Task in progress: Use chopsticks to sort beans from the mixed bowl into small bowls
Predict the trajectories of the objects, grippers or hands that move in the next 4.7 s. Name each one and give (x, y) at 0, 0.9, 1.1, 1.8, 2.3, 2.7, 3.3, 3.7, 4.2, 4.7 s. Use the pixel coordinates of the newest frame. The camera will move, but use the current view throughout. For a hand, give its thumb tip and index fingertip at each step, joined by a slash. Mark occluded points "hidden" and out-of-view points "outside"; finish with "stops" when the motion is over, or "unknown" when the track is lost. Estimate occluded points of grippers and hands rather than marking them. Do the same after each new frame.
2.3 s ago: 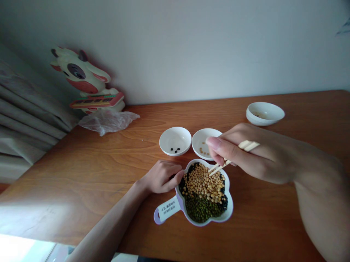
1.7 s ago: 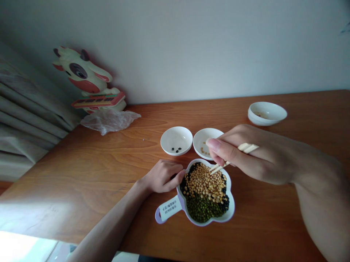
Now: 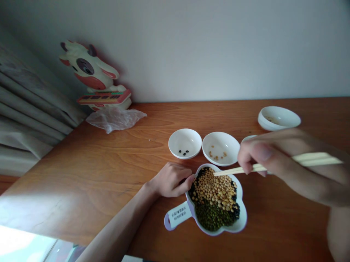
pair of wooden chopsticks: (273, 166) (244, 170) (244, 169) (241, 166) (239, 170) (252, 170) (242, 184) (234, 183) (234, 183) (299, 138)
right hand: (240, 160)/(252, 182) (216, 159)/(239, 179) (217, 160)/(239, 178) (219, 153)/(238, 176) (215, 162)/(243, 175) (226, 163)/(245, 180) (223, 171)/(238, 194) (212, 172)/(229, 191) (208, 172)/(227, 191) outside/(300, 137)

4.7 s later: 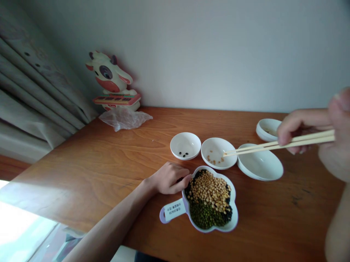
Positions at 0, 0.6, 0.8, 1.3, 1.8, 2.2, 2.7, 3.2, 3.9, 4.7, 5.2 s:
pair of wooden chopsticks: (282, 144) (273, 162) (242, 171) (233, 172) (233, 172) (235, 173) (280, 147) (267, 162) (245, 187) (280, 169) (277, 166)
right hand: (335, 95)/(284, 144) (255, 140)/(255, 173) (222, 156)/(232, 179) (216, 159)/(227, 181) (214, 158)/(226, 181) (217, 157)/(228, 181) (318, 108)/(283, 150) unknown

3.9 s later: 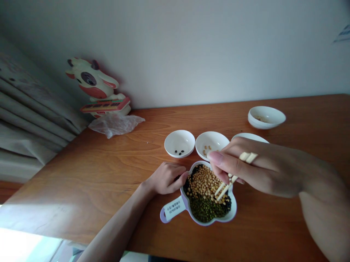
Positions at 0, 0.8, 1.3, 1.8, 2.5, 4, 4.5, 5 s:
pair of wooden chopsticks: (236, 176) (266, 154) (263, 151) (261, 149) (226, 167) (230, 167) (261, 146) (273, 132)
right hand: (209, 166)/(228, 188) (239, 136)/(251, 167) unknown

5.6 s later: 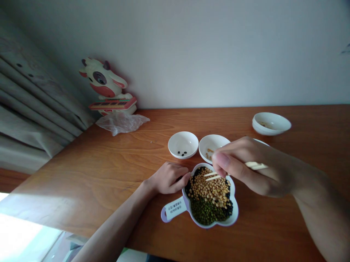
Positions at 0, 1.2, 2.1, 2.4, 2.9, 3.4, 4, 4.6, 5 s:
pair of wooden chopsticks: (236, 171) (242, 166) (234, 168) (234, 169) (234, 168) (234, 169) (235, 169) (258, 156) (268, 138)
right hand: (212, 164)/(229, 180) (220, 155)/(233, 175) (213, 158)/(229, 177) (212, 157)/(228, 178) (213, 158)/(231, 177) (213, 158)/(229, 178) (213, 156)/(228, 178) (240, 139)/(246, 167) (283, 105)/(264, 142)

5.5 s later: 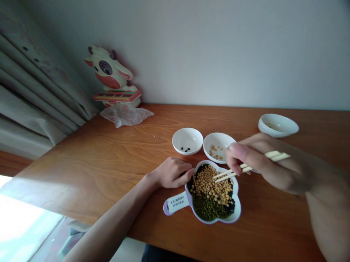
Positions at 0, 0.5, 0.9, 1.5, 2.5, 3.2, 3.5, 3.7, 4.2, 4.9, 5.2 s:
pair of wooden chopsticks: (250, 167) (251, 164) (249, 163) (243, 164) (243, 165) (245, 164) (245, 164) (248, 163) (249, 162) (246, 164) (246, 165)

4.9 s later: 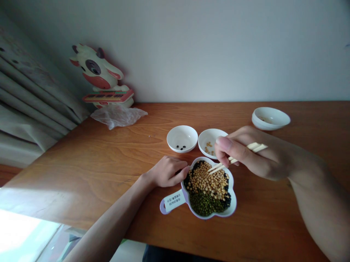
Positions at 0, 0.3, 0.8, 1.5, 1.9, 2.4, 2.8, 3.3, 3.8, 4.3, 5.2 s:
pair of wooden chopsticks: (238, 158) (237, 159) (236, 160) (271, 136) (274, 149) (260, 166) (264, 168) (257, 171) (258, 172) (258, 172) (238, 150)
right hand: (216, 147)/(232, 169) (216, 149)/(229, 170) (216, 150)/(230, 172) (286, 98)/(268, 142) (332, 116)/(278, 157) (306, 145)/(261, 171) (307, 146)/(264, 173) (295, 150)/(257, 175) (287, 153)/(257, 178) (295, 152)/(258, 177) (222, 127)/(232, 161)

